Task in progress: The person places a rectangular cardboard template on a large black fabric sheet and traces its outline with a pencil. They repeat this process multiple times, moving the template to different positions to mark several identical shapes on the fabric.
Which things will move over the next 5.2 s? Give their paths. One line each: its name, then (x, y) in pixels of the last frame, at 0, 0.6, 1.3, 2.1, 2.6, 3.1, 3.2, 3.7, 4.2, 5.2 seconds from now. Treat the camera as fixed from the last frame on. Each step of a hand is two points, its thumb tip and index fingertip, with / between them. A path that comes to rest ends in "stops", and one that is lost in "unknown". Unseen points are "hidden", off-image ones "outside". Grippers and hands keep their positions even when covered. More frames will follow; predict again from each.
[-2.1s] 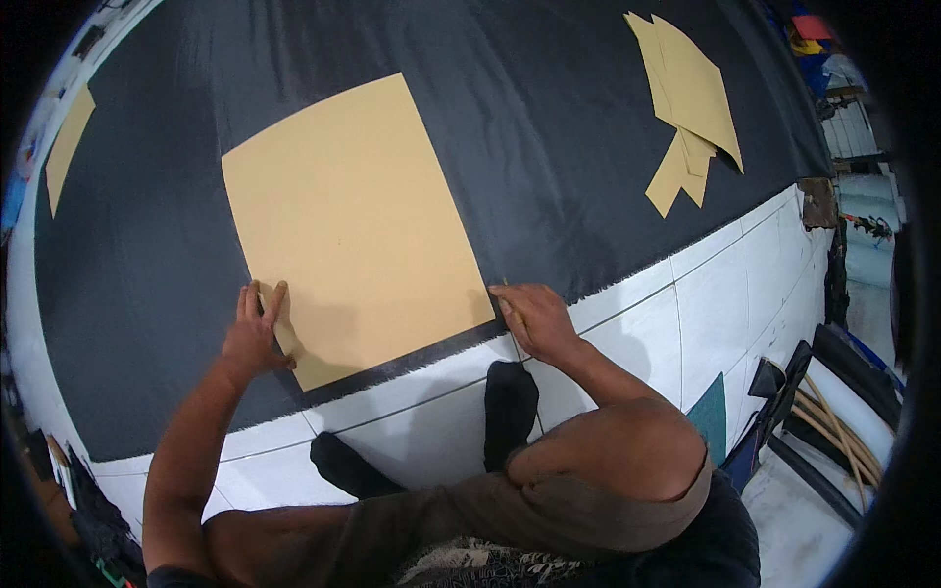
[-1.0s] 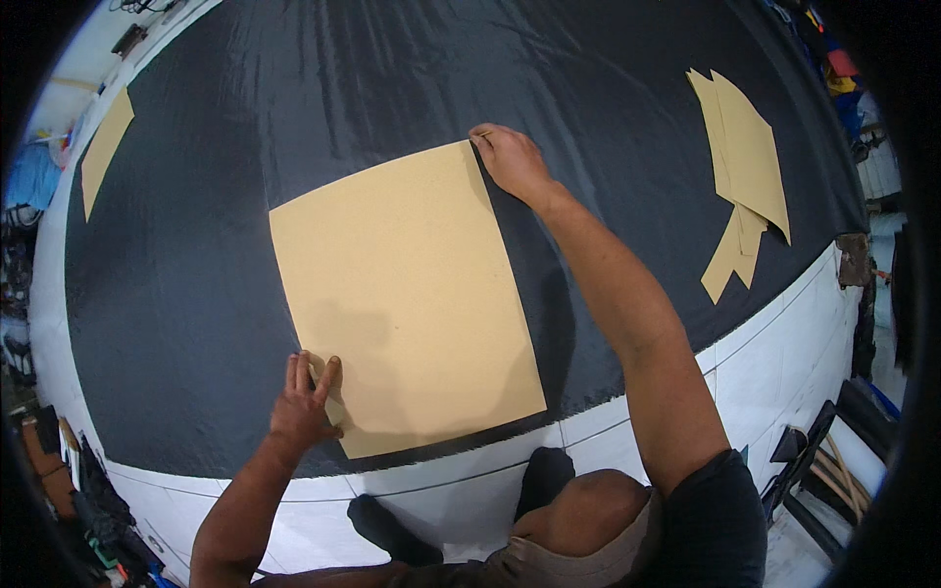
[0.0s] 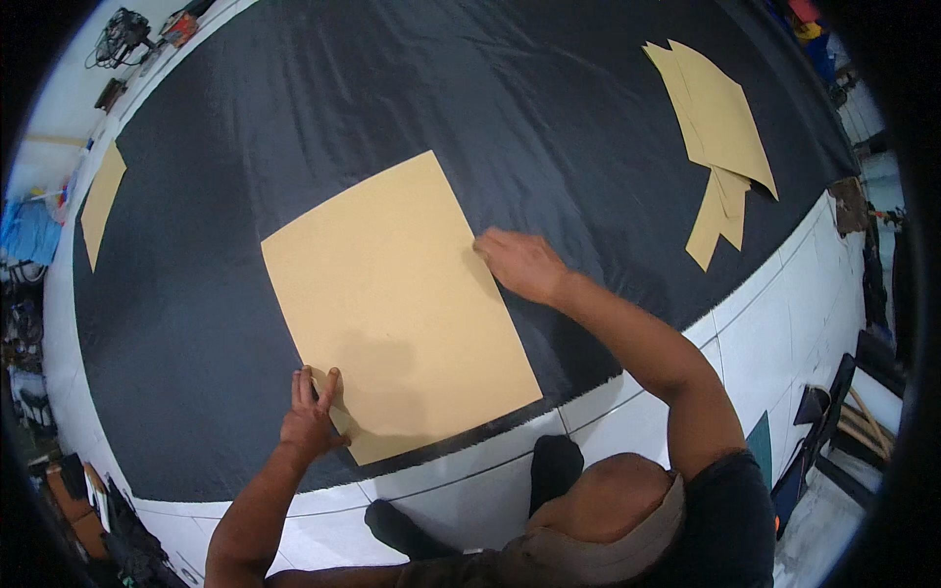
rectangular tan cardboard template: (394, 309) (394, 309) (394, 309) (394, 309) (394, 309) (394, 309) (394, 309) (394, 309) (354, 311) (242, 262)
thin yellow pencil: (481, 251) (499, 294) (542, 395) (543, 393) (482, 241) (446, 146) (446, 148) (501, 299) (487, 414) (634, 304)
right hand: (489, 259)/(485, 252) (509, 305)/(503, 295) (548, 395)/(539, 387) (553, 395)/(543, 388) (477, 244)/(474, 238) (442, 148)/(438, 146) (442, 151)/(437, 149) (511, 309)/(509, 303) (485, 425)/(478, 413) (613, 345)/(622, 325)

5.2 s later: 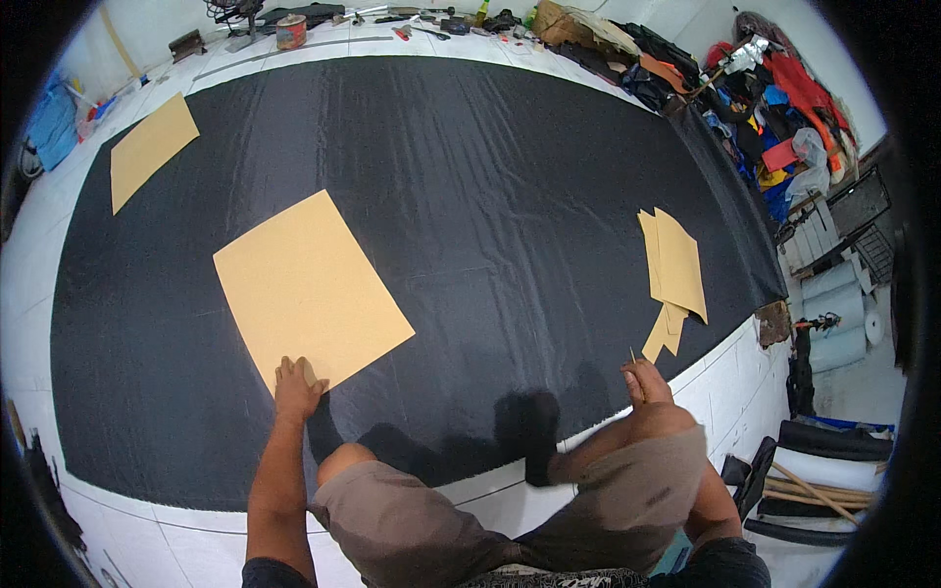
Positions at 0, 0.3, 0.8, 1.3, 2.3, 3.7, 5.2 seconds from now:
rectangular tan cardboard template: (309, 291) (294, 299) (328, 283) (345, 267) (426, 214) stops
thin yellow pencil: (634, 359) (586, 343) (437, 316) (432, 287) (485, 255) (513, 248) (519, 249)
left hand: (326, 383)/(299, 358) (313, 400)/(284, 364) (379, 293)/(360, 276) (363, 314)/(332, 298) (365, 274)/(355, 247) (363, 287)/(355, 254) (372, 290)/(364, 256)
right hand: (625, 376)/(626, 370) (581, 358)/(582, 357) (443, 336)/(440, 334) (436, 304)/(431, 297) (482, 272)/(475, 262) (499, 260)/(500, 247) (508, 264)/(507, 254)

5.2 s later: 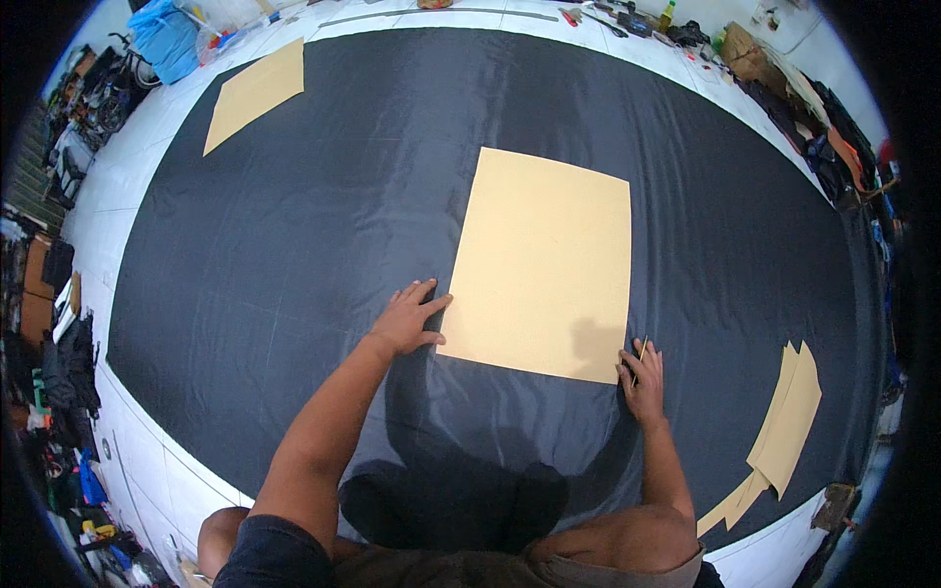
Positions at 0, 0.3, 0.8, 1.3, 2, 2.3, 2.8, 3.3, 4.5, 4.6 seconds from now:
thin yellow pencil: (641, 354) (643, 353) (643, 353) (641, 353) (637, 353) (634, 356) (632, 363) (641, 370) (489, 147) (490, 147)
left hand: (441, 343)/(448, 296) (441, 344)/(450, 297) (440, 340)/(448, 292) (438, 341)/(446, 292) (430, 339)/(440, 292) (430, 339)/(439, 291) (519, 254)/(504, 220) (536, 240)/(516, 214) (538, 247)/(519, 220) (538, 248)/(519, 221)
right hand: (620, 368)/(624, 353) (622, 368)/(626, 352) (624, 364)/(627, 348) (621, 365)/(625, 349) (615, 364)/(620, 348) (615, 365)/(618, 347) (615, 372)/(617, 354) (624, 383)/(626, 365) (489, 144)/(488, 146) (489, 143)/(488, 146)

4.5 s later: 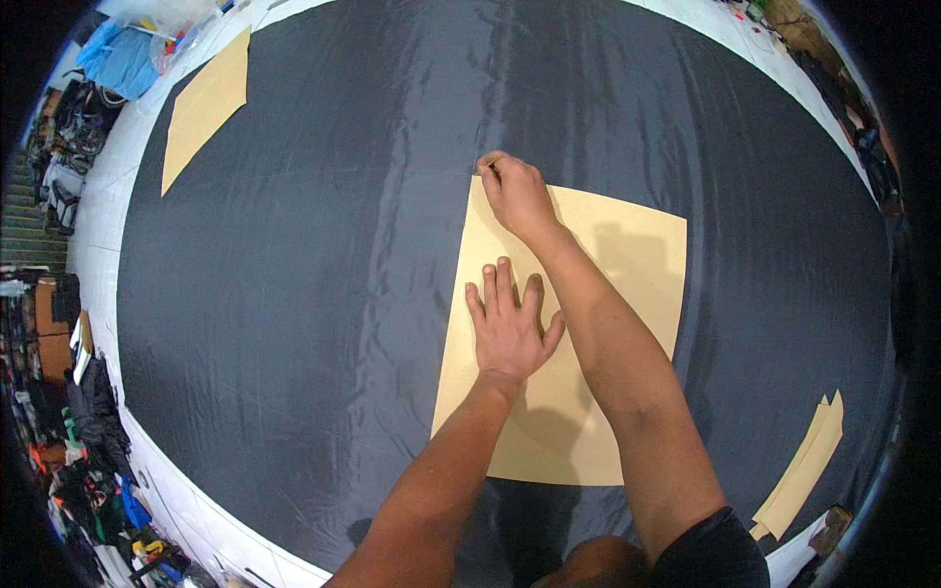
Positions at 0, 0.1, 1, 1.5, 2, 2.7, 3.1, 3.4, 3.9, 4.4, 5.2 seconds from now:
thin yellow pencil: (485, 168) (486, 167) (526, 173) (604, 190) (665, 204) (703, 216) (704, 218) (688, 232) (684, 250) (679, 321) (631, 477)
left hand: (554, 315)/(529, 275) (555, 316)/(530, 276) (556, 314)/(528, 276) (553, 314)/(526, 275) (549, 314)/(521, 275) (545, 312)/(517, 273) (545, 312)/(516, 274) (545, 312)/(516, 273) (540, 310)/(514, 270) (542, 305)/(513, 264) (540, 297)/(513, 257)
right hand: (484, 165)/(484, 164) (484, 164)/(484, 163) (529, 175)/(529, 172) (609, 191)/(608, 190) (659, 203)/(658, 201) (692, 211)/(688, 212) (694, 215)/(693, 215) (688, 239)/(688, 234) (686, 262)/(685, 251) (677, 338)/(678, 322) (633, 483)/(633, 469)

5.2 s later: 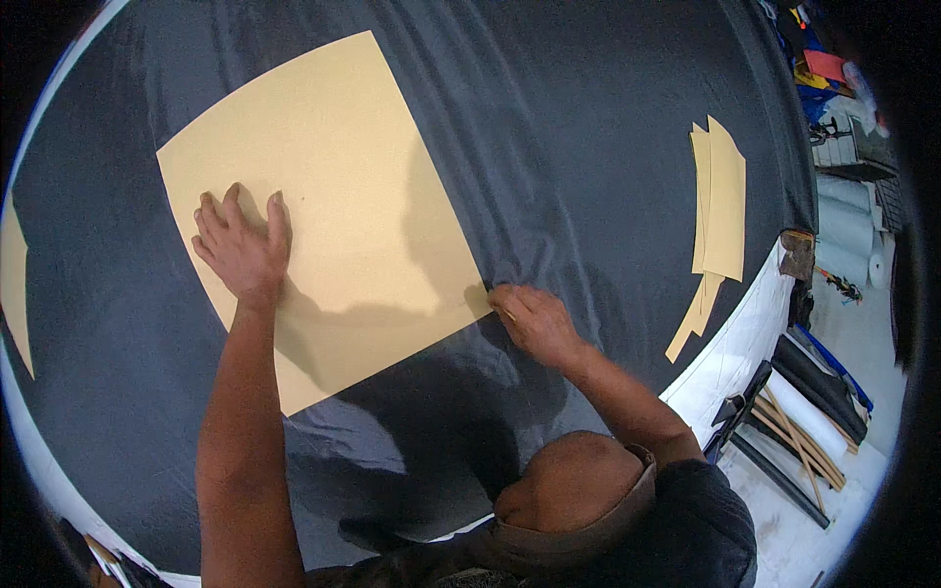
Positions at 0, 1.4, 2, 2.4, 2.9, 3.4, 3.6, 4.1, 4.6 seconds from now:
rectangular tan cardboard template: (319, 218) (319, 218) (316, 212) (177, 155) (189, 134) (215, 43) (243, 6) stops
thin yellow pencil: (496, 301) (393, 54) (451, 76) (455, 93) (455, 101) (475, 113) (446, 47) (408, 21) (410, 22)
left hand: (273, 200)/(229, 186) (274, 205)/(232, 191) (260, 204)/(219, 194) (190, 198)/(170, 220) (167, 270)/(156, 238) (232, 162)/(204, 139) (257, 106)/(224, 88) stops
right hand: (502, 306)/(491, 293) (396, 60)/(394, 57) (460, 78)/(451, 70) (434, 87)/(435, 83) (439, 105)/(442, 98) (458, 116)/(459, 104) (423, 60)/(428, 46) (380, 46)/(390, 23) (385, 48)/(392, 24)

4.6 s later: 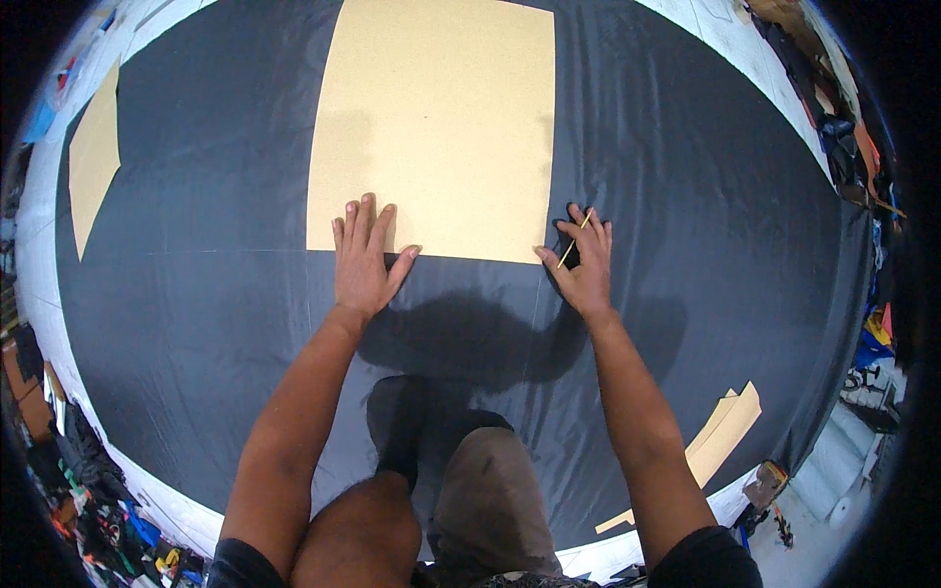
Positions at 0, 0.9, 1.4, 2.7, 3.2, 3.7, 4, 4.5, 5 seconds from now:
thin yellow pencil: (575, 238) (578, 241) (584, 239) (582, 245) (571, 238) (569, 239) (568, 238) (571, 230) (494, 194)
right hand: (541, 253)/(560, 227) (546, 252)/(566, 227) (552, 251)/(570, 225) (548, 257)/(567, 232) (534, 253)/(556, 226) (534, 254)/(555, 228) (533, 253)/(555, 229) (535, 234)/(549, 213) (475, 199)/(480, 179)

